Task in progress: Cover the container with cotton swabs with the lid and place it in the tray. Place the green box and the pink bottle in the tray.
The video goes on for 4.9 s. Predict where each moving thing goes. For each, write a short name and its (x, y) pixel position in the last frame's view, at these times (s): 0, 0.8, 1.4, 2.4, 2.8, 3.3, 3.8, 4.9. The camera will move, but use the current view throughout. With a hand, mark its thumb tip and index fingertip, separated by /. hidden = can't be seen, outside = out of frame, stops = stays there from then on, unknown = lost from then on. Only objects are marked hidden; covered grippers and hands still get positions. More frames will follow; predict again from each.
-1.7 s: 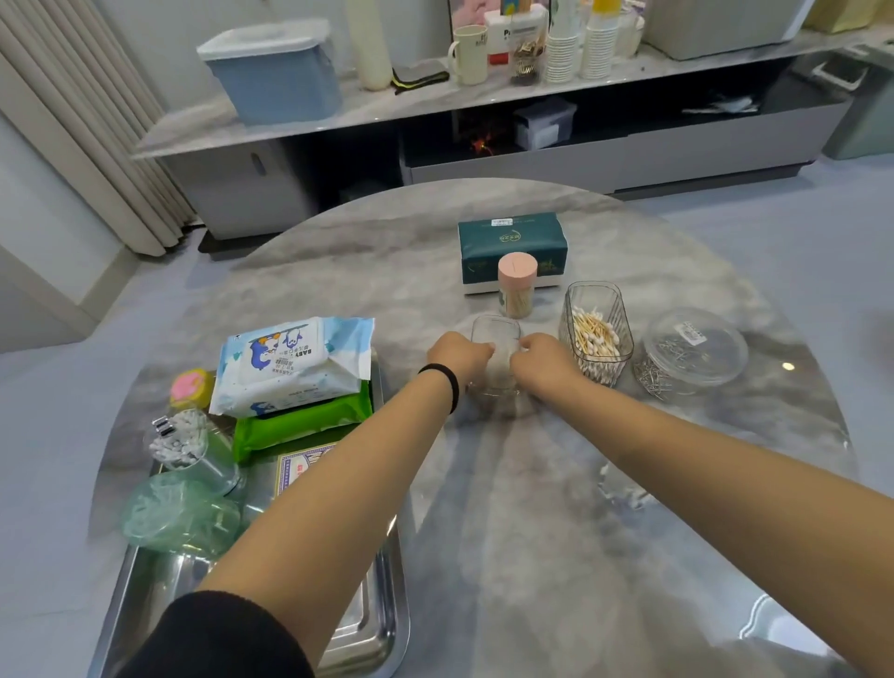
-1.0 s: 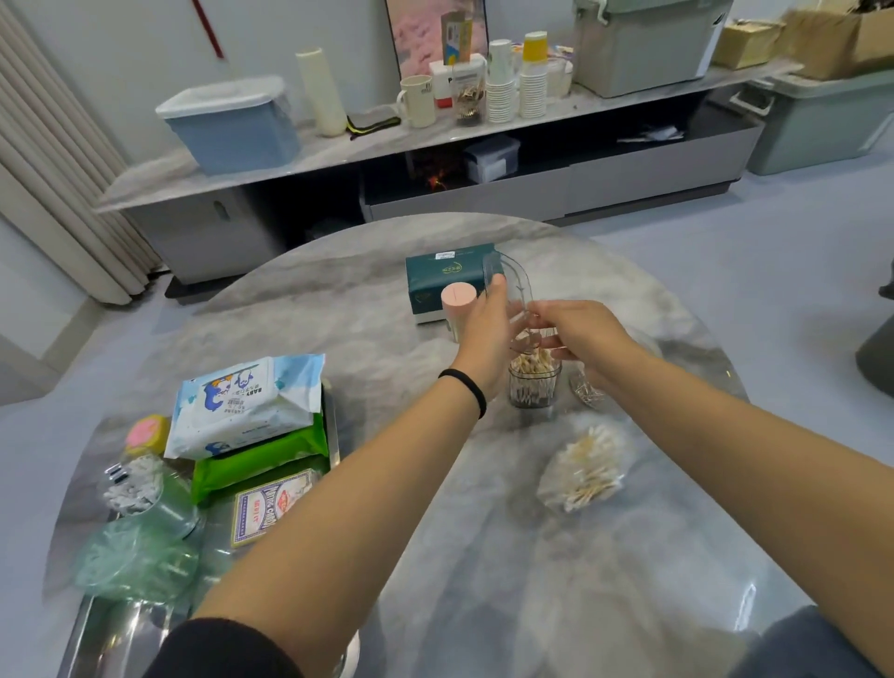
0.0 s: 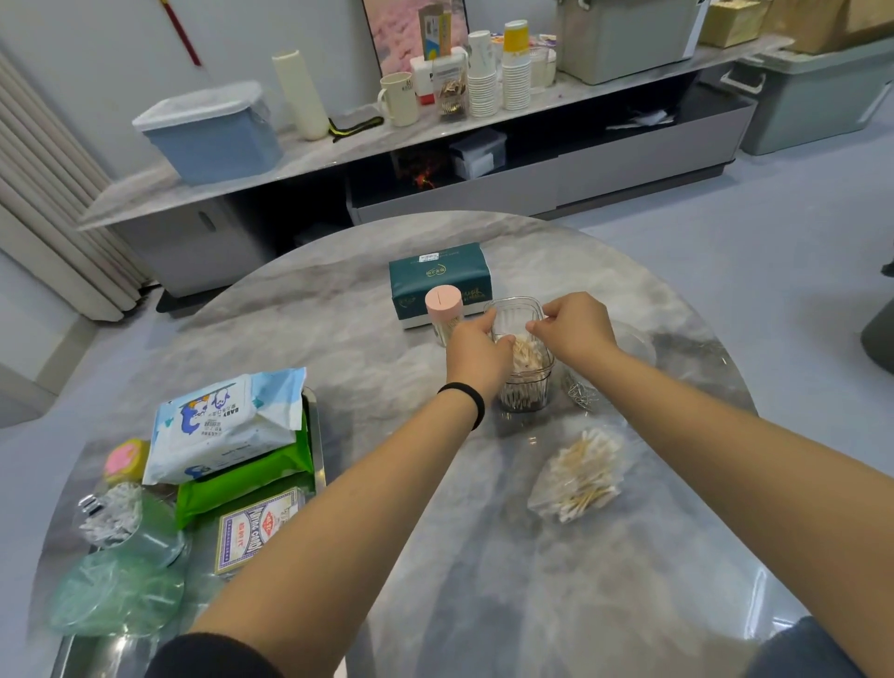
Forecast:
clear rectangular lid: (520, 330) (516, 336) (479, 335) (202, 551) (198, 502) (191, 495) (199, 497) (199, 497)
clear cotton swab container: (525, 375) (522, 376) (487, 378) (228, 601) (240, 535) (215, 512) stops
pink-capped bottle: (444, 310) (444, 310) (444, 310) (444, 310) (444, 310) (444, 310) (444, 310) (419, 290)
left hand: (511, 333)/(498, 305) (510, 344)/(489, 345) (460, 353)/(473, 348) (161, 617)/(195, 588) (190, 565)/(193, 518) (205, 545)/(234, 522) (380, 335)/(385, 323) (435, 291)/(412, 270)
right hand: (528, 319)/(545, 317) (528, 329)/(546, 314) (489, 336)/(497, 311) (183, 608)/(223, 523) (215, 491)/(212, 465) (245, 463)/(243, 444) (421, 340)/(423, 326) (448, 314)/(455, 248)

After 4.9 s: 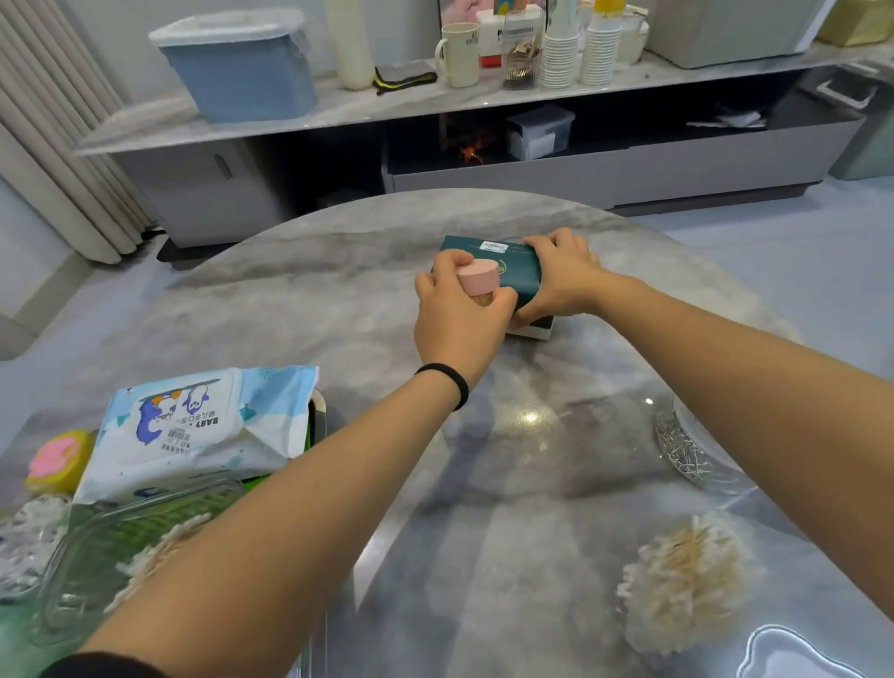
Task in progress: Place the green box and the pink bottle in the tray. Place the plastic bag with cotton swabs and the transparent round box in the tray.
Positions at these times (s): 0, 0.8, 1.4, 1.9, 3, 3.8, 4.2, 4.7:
dark green box: (503, 275) (474, 472) outside outside outside stops
pink-capped bottle: (478, 284) (307, 498) outside outside outside stops
plastic bag of cotton swabs: (684, 583) (684, 583) (684, 583) (684, 583) (684, 583) (684, 583) (703, 600) (640, 619)
transparent round box: (703, 445) (703, 445) (703, 445) (703, 445) (703, 445) (703, 445) (725, 437) (701, 446)
left hand: (504, 289)/(475, 257) (358, 510)/(296, 403) outside outside outside (695, 656)/(663, 525) (769, 677)/(716, 556) (625, 587)/(645, 600)
right hand: (505, 318)/(522, 236) (452, 584)/(518, 379) outside/(214, 617) outside/(151, 642) outside (707, 635)/(661, 532) (691, 488)/(693, 390) (672, 476)/(700, 395)

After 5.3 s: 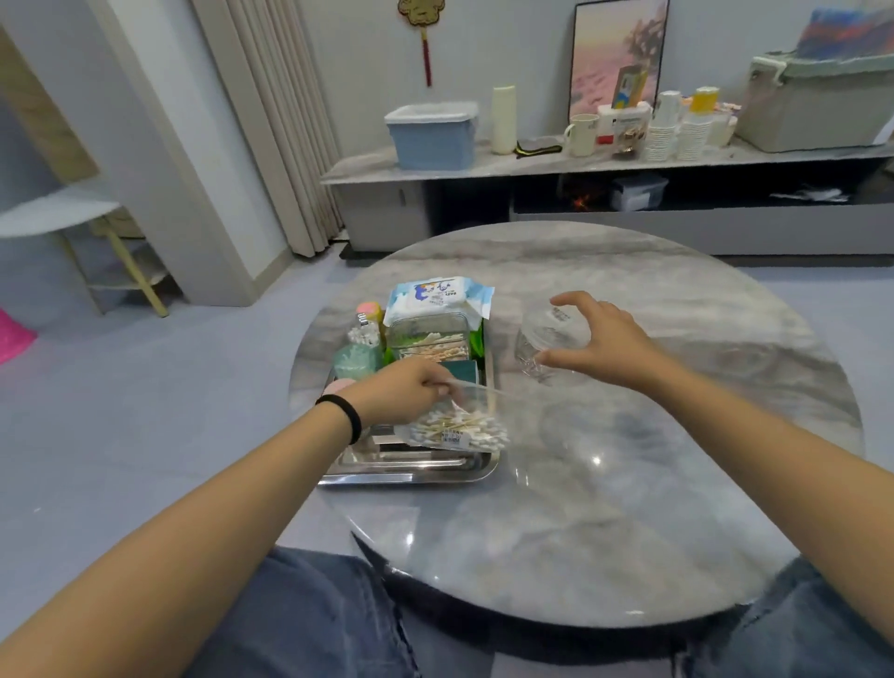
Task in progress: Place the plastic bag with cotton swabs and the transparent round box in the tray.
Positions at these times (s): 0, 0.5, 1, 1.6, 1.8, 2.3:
plastic bag of cotton swabs: (455, 424) (431, 453) (434, 455) (425, 451) stops
transparent round box: (553, 340) (491, 357) (425, 353) (419, 361) stops
left hand: (449, 384)/(468, 401) (423, 423)/(427, 410) (411, 426)/(412, 441) (356, 387)/(339, 371) (363, 385)/(338, 383) (385, 355)/(357, 363)
right hand: (537, 356)/(550, 301) (478, 376)/(487, 317) (404, 364)/(416, 317) (432, 347)/(464, 319) (452, 357)/(489, 358) (440, 350)/(471, 352)

